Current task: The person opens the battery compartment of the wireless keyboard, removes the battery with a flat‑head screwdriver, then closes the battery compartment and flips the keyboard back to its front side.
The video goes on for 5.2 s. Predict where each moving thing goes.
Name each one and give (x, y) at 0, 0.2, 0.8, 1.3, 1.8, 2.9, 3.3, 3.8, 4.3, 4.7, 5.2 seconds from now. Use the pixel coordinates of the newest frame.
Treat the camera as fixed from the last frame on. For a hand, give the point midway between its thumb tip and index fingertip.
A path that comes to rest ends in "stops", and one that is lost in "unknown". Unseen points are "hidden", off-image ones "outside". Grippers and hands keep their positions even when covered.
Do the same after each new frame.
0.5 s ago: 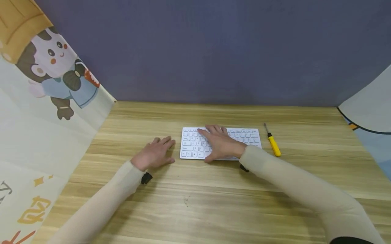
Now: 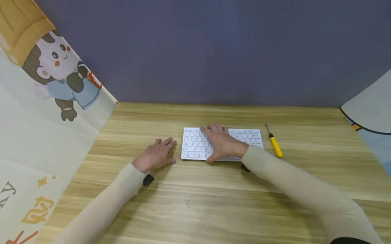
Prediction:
white wireless keyboard: (222, 144) (222, 141) (218, 132) (212, 119) (212, 115) (221, 116) (226, 117) (227, 119) (232, 120) (235, 121) (239, 123)
right hand: (204, 145) (205, 140) (207, 123) (211, 111) (214, 111) (225, 111) (232, 111) (239, 109) (250, 103) (254, 104) (259, 106)

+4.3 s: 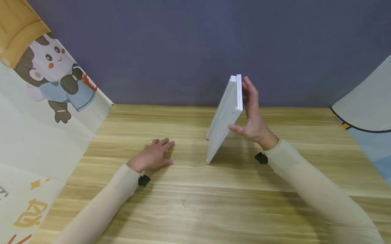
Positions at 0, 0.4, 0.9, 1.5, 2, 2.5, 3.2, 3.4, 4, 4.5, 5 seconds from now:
white wireless keyboard: (224, 118) (228, 118) (231, 120) (228, 125) (226, 126) (225, 127) (220, 129) (220, 130) (222, 135) (223, 137) (222, 139)
small white battery cover: hidden hidden hidden hidden hidden hidden hidden hidden (246, 110) (247, 115) (247, 119)
left hand: (174, 153) (182, 149) (188, 149) (189, 150) (189, 150) (189, 150) (189, 149) (188, 149) stops
right hand: (241, 100) (245, 101) (250, 103) (251, 109) (250, 111) (249, 112) (247, 115) (245, 117) (254, 128) (256, 132) (257, 136)

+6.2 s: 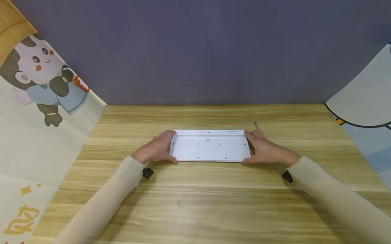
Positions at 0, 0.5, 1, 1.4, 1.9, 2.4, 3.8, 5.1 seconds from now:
right hand: (246, 146) (245, 141) (237, 132) (234, 132) stops

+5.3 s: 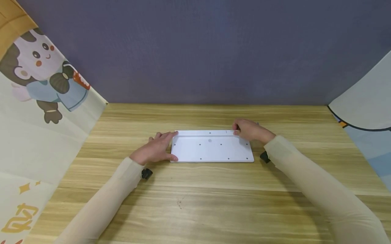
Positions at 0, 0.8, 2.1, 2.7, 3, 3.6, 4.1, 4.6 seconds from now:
small white battery cover: (235, 132) (234, 133) (230, 125) stops
right hand: (236, 132) (237, 132) (233, 125) (244, 123) (256, 126) (269, 141) (270, 147) (271, 146)

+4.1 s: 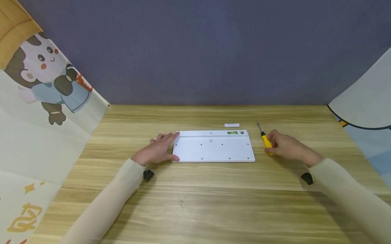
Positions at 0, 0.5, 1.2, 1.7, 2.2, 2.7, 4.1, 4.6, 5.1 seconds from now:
yellow-handled screwdriver: (265, 139) (265, 138) (267, 125) (269, 119) (254, 117) (247, 116) (244, 120) (245, 117) (248, 117)
right hand: (270, 146) (271, 145) (282, 122) (280, 109) (266, 107) (256, 107) (251, 113) (253, 110) (256, 110)

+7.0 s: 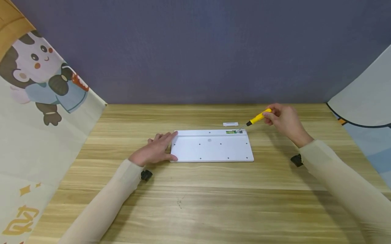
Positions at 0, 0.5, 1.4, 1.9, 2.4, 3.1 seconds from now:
yellow-handled screwdriver: (255, 120) (254, 120) (244, 120) (240, 117) (242, 116) (250, 115)
right hand: (267, 113) (266, 112) (250, 113) (243, 109) (246, 107) (261, 105)

